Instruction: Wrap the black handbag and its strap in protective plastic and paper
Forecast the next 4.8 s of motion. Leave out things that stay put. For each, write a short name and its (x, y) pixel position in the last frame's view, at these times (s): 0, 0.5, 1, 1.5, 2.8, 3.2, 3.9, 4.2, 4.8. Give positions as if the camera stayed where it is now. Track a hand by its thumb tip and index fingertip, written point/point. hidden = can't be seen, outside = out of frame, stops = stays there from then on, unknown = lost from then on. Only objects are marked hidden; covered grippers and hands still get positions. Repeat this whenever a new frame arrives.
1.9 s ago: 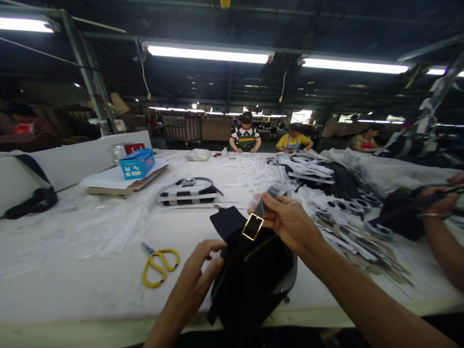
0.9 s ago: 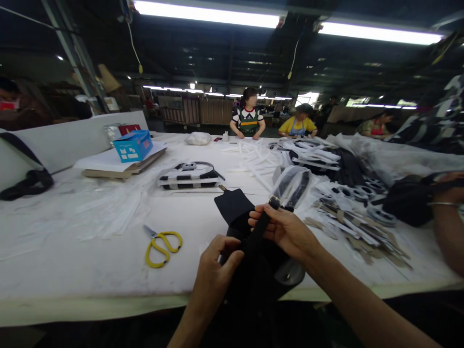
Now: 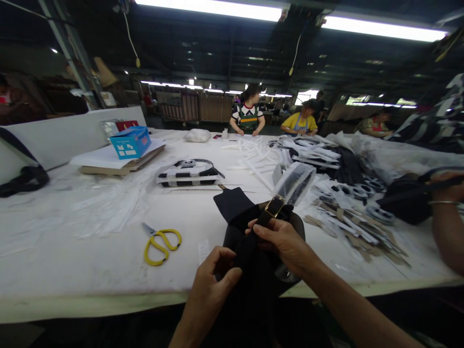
black handbag with strap: (259, 271) (264, 265) (264, 227) (264, 253) (273, 270) (272, 264) (276, 267) (273, 266) (269, 265)
left hand: (238, 265)/(236, 260) (238, 255)/(235, 259) unknown
right hand: (253, 225)/(251, 225) (250, 237)/(248, 230) (245, 246)/(243, 231) (247, 239)/(246, 233) (281, 195)/(267, 210) (289, 192)/(274, 212) (276, 201)/(270, 225) (272, 204)/(264, 222) (263, 224)/(255, 222)

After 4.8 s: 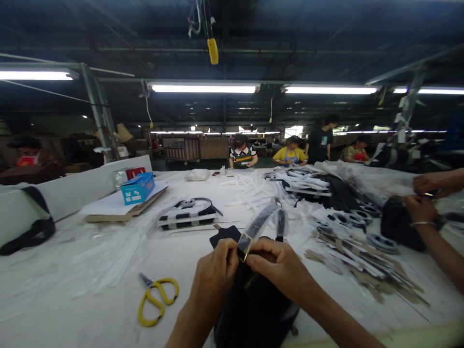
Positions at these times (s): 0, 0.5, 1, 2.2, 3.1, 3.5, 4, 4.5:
black handbag with strap: (255, 300) (258, 302) (258, 288) (266, 257) (264, 257) (263, 260) (260, 266) (263, 263)
left hand: (230, 250)/(234, 255) (229, 275)/(233, 275) (226, 288)/(211, 257) (243, 229)/(237, 222) (245, 236)/(236, 221) (238, 230)/(234, 219) (237, 224)/(234, 230) (242, 221)/(228, 203)
right hand: (248, 258)/(242, 257) (245, 267)/(239, 260) (304, 262)/(299, 262) (270, 260)/(262, 257) (267, 192)/(263, 207) (262, 200)/(254, 210) (264, 246)/(259, 252) (280, 228)/(276, 217)

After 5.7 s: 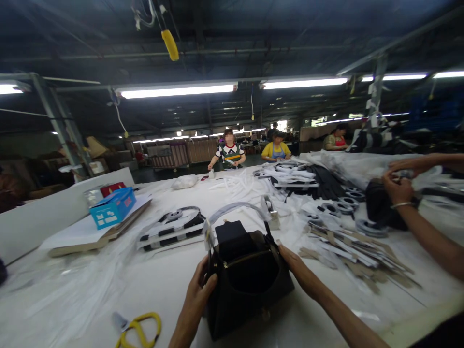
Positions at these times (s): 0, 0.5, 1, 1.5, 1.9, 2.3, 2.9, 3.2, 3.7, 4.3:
black handbag with strap: (246, 278) (248, 250) (249, 283) (250, 283) (252, 284) (250, 279) stops
right hand: (282, 246)/(270, 245) (285, 255)/(277, 251) (288, 262)/(281, 258) (289, 264)/(285, 266) (290, 263)/(285, 262) (263, 233)/(266, 216) (262, 232)/(263, 222) (261, 232)/(260, 223) (266, 228)/(262, 225) (263, 218)/(261, 213)

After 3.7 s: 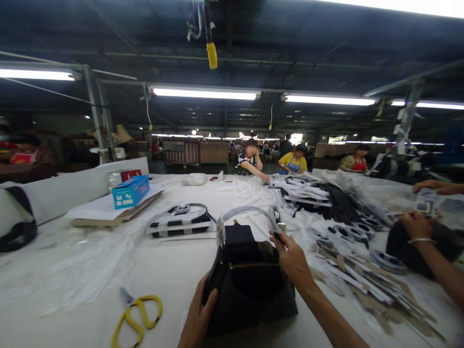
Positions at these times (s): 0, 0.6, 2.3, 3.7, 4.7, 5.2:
black handbag with strap: (250, 282) (250, 281) (249, 280) (251, 299) (251, 296) (251, 293)
left hand: (213, 288)/(211, 272) (212, 285)/(209, 270) (216, 274)/(206, 264) (244, 289)/(250, 292) (243, 289)/(250, 292) (240, 279)/(248, 281)
right hand: (274, 237)/(269, 233) (272, 226)/(270, 221) (278, 272)/(285, 260) (258, 288)/(258, 294) (258, 289)/(257, 293) (252, 292)/(249, 295)

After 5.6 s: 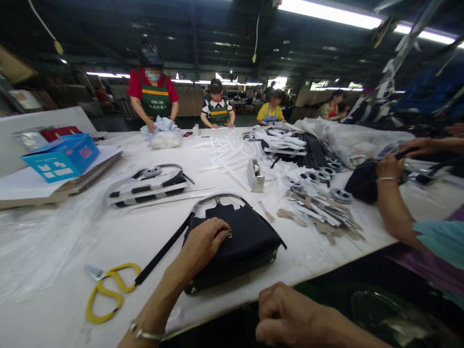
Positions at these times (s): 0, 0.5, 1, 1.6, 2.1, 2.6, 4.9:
black handbag with strap: (233, 244) (224, 249) (234, 251) (241, 251) (241, 252) (241, 251) (244, 254)
left hand: (226, 232)/(230, 232) (256, 253)/(257, 248) (261, 226)/(260, 225) (265, 224)/(266, 225) (267, 225)/(264, 226) (269, 227)/(267, 228) (242, 316)/(242, 271)
right hand: (264, 336)/(272, 345) (282, 259)/(277, 259) (274, 227)/(270, 223) (279, 220)/(274, 222) (281, 228)/(276, 224) (281, 230)/(276, 230) (308, 275)/(304, 275)

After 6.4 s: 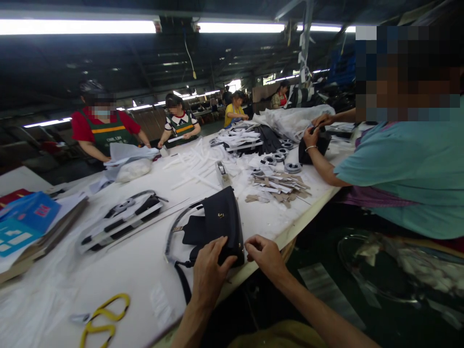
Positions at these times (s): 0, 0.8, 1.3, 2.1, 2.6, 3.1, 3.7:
right hand: (246, 244)/(245, 249) (241, 247)/(238, 248) (243, 247)/(240, 249) (243, 250)/(240, 252) (242, 247)/(243, 251) (253, 251)/(245, 249) (244, 250)/(244, 255)

